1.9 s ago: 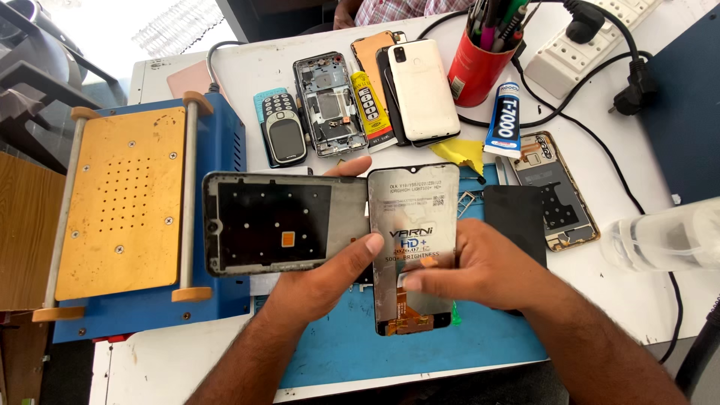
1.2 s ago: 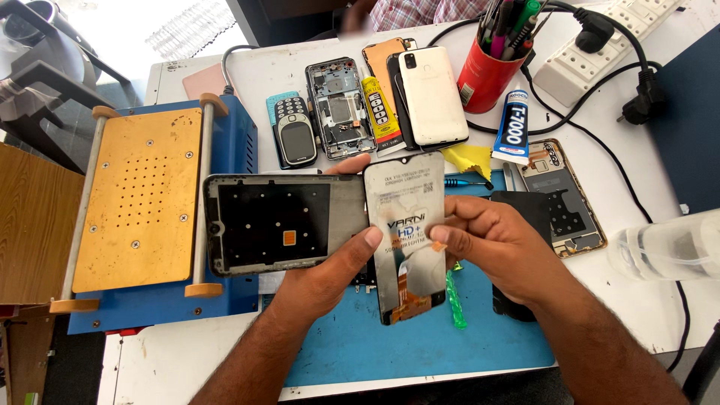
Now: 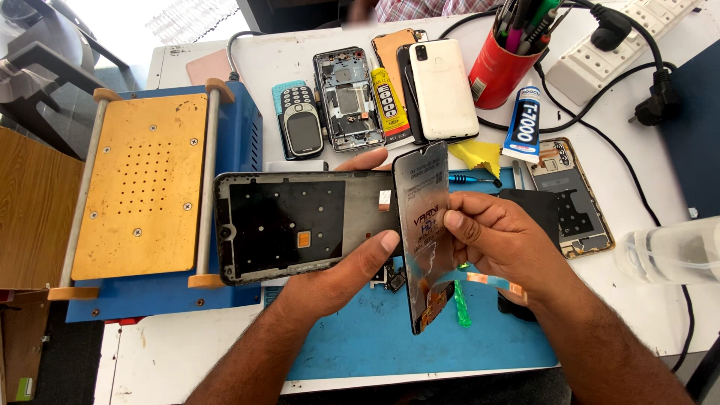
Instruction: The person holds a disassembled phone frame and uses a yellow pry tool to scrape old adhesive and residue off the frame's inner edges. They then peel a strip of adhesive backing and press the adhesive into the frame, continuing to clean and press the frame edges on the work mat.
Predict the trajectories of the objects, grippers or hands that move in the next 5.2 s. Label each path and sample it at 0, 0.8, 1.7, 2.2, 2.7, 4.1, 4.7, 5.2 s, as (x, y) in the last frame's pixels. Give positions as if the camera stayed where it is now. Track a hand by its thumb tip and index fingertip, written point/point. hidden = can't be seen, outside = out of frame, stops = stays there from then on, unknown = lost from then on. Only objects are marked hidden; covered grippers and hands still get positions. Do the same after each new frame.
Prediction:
black and grey phone frame: (309, 224) (346, 209) (336, 189) (347, 176) (361, 177) (376, 179) (396, 182) (396, 184)
Varni HD+ display panel: (425, 234) (495, 160) (460, 197) (469, 180) (468, 178) (506, 168) (488, 252) (468, 294)
left hand: (392, 235)/(376, 157) (387, 243)/(415, 156) (280, 171)/(398, 157) (292, 159)/(387, 147) (309, 159)/(392, 140) (319, 157)/(415, 154) (342, 163)/(428, 158) (342, 165)/(426, 153)
right hand: (454, 214)/(426, 215) (540, 155)/(519, 145) (484, 173)/(486, 167) (492, 147)/(491, 147) (483, 140)/(482, 150) (535, 133)/(534, 136) (529, 214)/(534, 195) (386, 262)/(386, 245)

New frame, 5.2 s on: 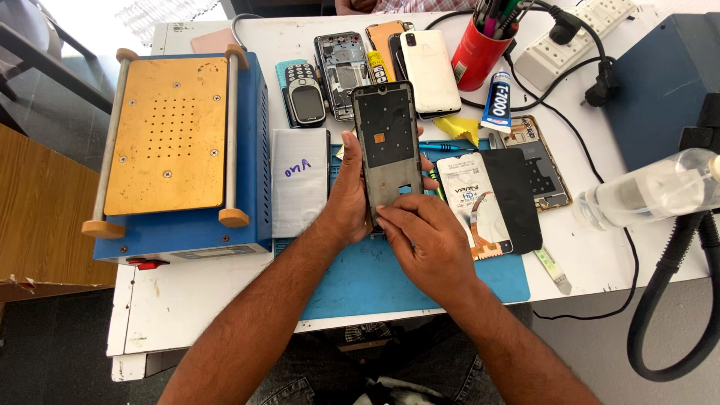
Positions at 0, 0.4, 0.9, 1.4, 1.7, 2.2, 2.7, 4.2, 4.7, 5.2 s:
black and grey phone frame: (389, 155) (388, 155) (391, 158) (355, 136) (318, 119) (341, 126) (340, 126) (340, 137) stops
flat black screen sheet: (513, 199) (513, 199) (513, 199) (513, 199) (513, 199) (513, 199) (513, 199) (539, 167) (531, 182) (531, 182)
green toothbrush: (435, 212) (435, 212) (435, 212) (435, 212) (435, 212) (435, 195) (426, 203) stops
black motherboard cover plate: (372, 222) (372, 222) (372, 222) (372, 222) (372, 222) (372, 222) (380, 219) (404, 198) stops
small black and silver speaker module: (402, 225) (402, 225) (402, 225) (402, 225) (402, 225) (402, 225) (402, 226) (414, 206) stops
left hand: (342, 135)/(415, 130) (341, 133)/(414, 131) (343, 135)/(421, 134) (298, 124)/(389, 109) (257, 122)/(343, 89) (282, 120)/(371, 95) (282, 121)/(368, 96) (283, 126)/(369, 108) (284, 129)/(368, 114) (287, 128)/(366, 115)
right hand: (381, 224)/(382, 208) (393, 225)/(399, 219) (428, 231)/(422, 232) (456, 204)/(461, 195) (435, 237)/(439, 209) (434, 233)/(436, 209) (390, 241)/(386, 204) (564, 184)/(579, 168) (504, 243)/(523, 222) (455, 258)/(500, 229)

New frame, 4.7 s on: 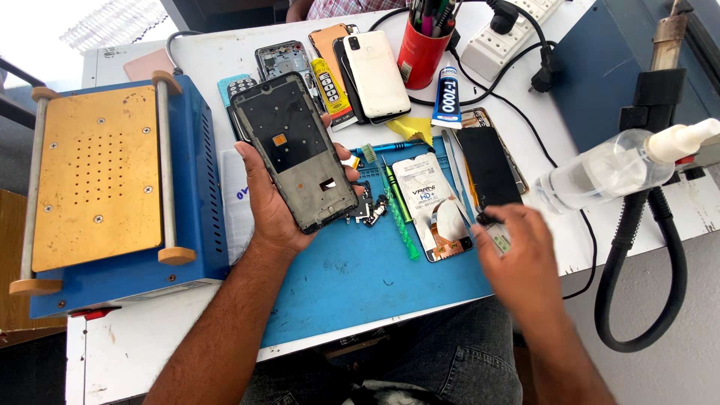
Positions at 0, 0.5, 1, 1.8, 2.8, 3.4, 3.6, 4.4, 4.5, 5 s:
Varni HD+ display panel: (431, 206) (433, 204) (432, 205) (429, 202) (441, 190) (503, 191) (502, 182) (495, 162) stops
left hand: (233, 149)/(321, 122) (234, 148)/(320, 124) (235, 150)/(323, 126) (237, 150)/(327, 125) (240, 148)/(328, 124) (244, 148)/(330, 130) (241, 146)/(329, 125) (243, 147)/(331, 129) stops
right hand: (473, 234)/(489, 211) (428, 255)/(468, 220) (424, 253)/(466, 216) (418, 239)/(459, 203) (430, 221)/(473, 177) (537, 202)/(494, 194) (513, 194)/(499, 175) (510, 190)/(515, 175) (504, 193)/(502, 186) (466, 180)/(465, 179)

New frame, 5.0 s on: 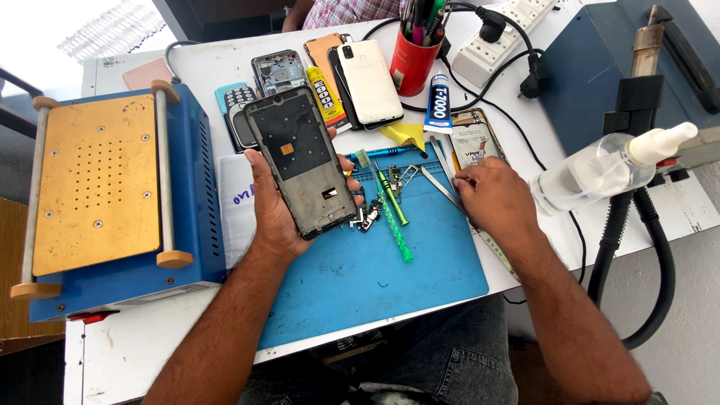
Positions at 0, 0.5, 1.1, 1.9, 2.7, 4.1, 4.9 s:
black and grey phone frame: (300, 162) (300, 162) (301, 162) (312, 168) (318, 170) (354, 213) (362, 231)
yellow tweezers pry tool: (456, 163) (464, 180) (465, 187) (580, 236) (528, 276) (393, 184) (401, 202)
pale green metal blade knife: (495, 247) (495, 247) (495, 247) (495, 247) (494, 224) (452, 167) (452, 167)
left hand: (244, 154)/(329, 134) (245, 153)/(329, 134) (245, 152)/(330, 133) (258, 152)/(343, 137) (266, 151)/(349, 140) (298, 184)/(360, 181) (317, 198)/(367, 197)
right hand: (459, 184)/(458, 183) (469, 208)/(482, 210) (478, 215)/(481, 193) (543, 240)/(534, 228) (497, 250)/(513, 251) (356, 171)/(360, 154) (357, 181)/(366, 172)

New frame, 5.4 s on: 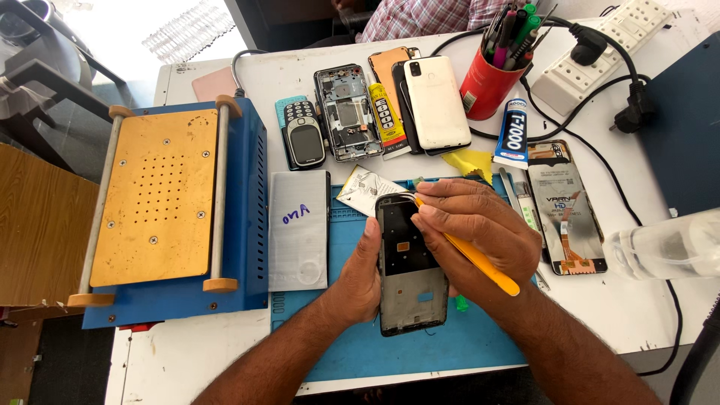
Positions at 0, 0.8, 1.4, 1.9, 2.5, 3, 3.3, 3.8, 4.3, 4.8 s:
black and grey phone frame: (411, 263) (414, 259) (416, 263) (418, 265) (419, 268) (424, 272) (424, 277) stops
yellow tweezers pry tool: (469, 247) (494, 208) (496, 199) (502, 203) (499, 203) (488, 220) (488, 233) (502, 243) (479, 247) (482, 245)
left hand: (366, 224)/(420, 227) (369, 200)/(447, 212) (374, 202)/(452, 215) (376, 202)/(453, 217) (377, 199)/(454, 217) (383, 207)/(464, 236) (390, 212)/(461, 242) (389, 216)/(459, 245) stops
right hand: (416, 220)/(427, 211) (443, 203)/(450, 187) (446, 196)/(459, 184) (448, 199)/(450, 189) (442, 198)/(447, 189) (431, 215)/(434, 203) (430, 224)/(432, 212) (438, 223)/(447, 217) (421, 231)/(423, 223) (423, 241)/(426, 231)

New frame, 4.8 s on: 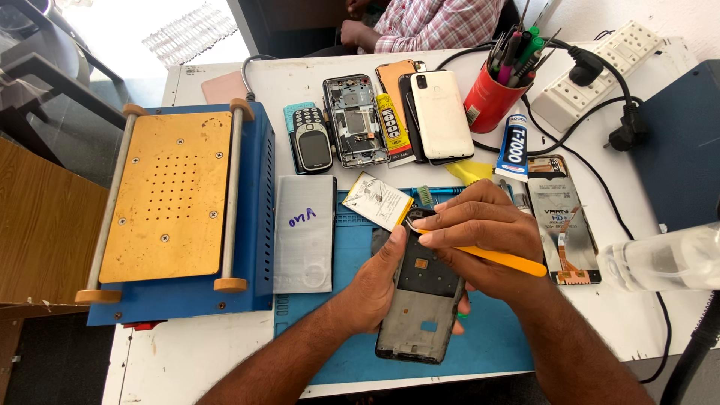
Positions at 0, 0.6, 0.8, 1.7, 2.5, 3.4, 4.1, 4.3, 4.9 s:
black and grey phone frame: (422, 287) (415, 286) (417, 286) (408, 262) (413, 269) (414, 276) stops
yellow tweezers pry tool: (483, 253) (475, 252) (476, 250) (498, 211) (476, 233) (471, 236) (463, 227) (455, 227) (464, 225)
left hand: (392, 223)/(456, 257) (358, 226)/(456, 258) (362, 229)/(456, 257) (349, 208)/(443, 225) (355, 216)/(448, 236) (422, 253)/(445, 250) (419, 253)/(437, 242) stops
right hand: (425, 249)/(429, 239) (418, 251)/(419, 242) (420, 239)/(422, 232) (447, 212)/(452, 189) (422, 228)/(432, 213) (425, 234)/(434, 226) (416, 220)/(426, 211) (413, 223)/(423, 215) (422, 224)/(432, 214)

